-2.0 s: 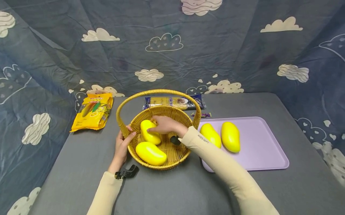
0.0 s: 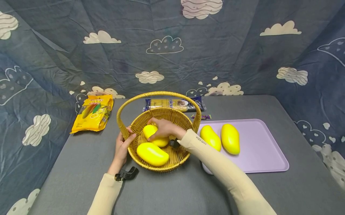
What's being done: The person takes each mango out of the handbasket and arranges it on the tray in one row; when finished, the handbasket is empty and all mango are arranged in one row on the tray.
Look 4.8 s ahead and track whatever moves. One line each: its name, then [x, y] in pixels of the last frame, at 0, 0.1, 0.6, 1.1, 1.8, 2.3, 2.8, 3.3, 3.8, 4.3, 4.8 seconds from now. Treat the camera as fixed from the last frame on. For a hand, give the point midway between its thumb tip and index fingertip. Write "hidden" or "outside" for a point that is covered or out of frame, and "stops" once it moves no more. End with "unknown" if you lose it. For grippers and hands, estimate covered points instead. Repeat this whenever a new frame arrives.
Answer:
yellow mango: [156, 136] [156, 136] [158, 134] [159, 131] [158, 128] [156, 125] [156, 128] [168, 130] [197, 126] [232, 118] [247, 120]
right hand: [154, 132] [153, 132] [155, 130] [157, 126] [157, 122] [156, 119] [157, 124] [170, 129] [203, 125] [236, 115] [251, 115]

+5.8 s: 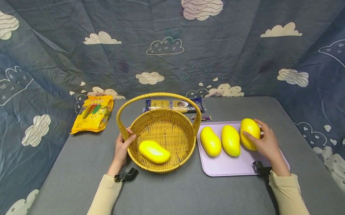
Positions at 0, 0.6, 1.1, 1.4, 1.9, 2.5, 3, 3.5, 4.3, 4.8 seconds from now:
right hand: [254, 126] [252, 129] [255, 130] [256, 130] [256, 130] [259, 131] [264, 130] [254, 130] [205, 135] [177, 140]

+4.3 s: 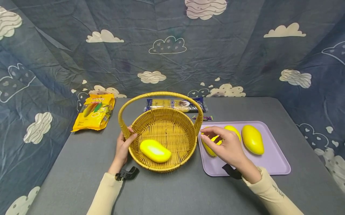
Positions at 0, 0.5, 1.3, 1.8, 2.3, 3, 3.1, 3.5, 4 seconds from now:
yellow mango: [155, 151] [155, 151] [155, 151] [155, 151] [155, 150] [158, 152] [159, 151] [162, 151] [161, 146]
right hand: [206, 135] [179, 139] [159, 144] [153, 146] [152, 147] [154, 149] [155, 149] [158, 149] [158, 143]

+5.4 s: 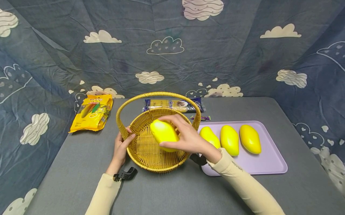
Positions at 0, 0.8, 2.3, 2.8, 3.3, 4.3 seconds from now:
yellow mango: [165, 135] [187, 133] [261, 122] [274, 127] [271, 132] [265, 138]
right hand: [165, 131] [191, 132] [266, 116] [281, 120] [277, 125] [271, 130]

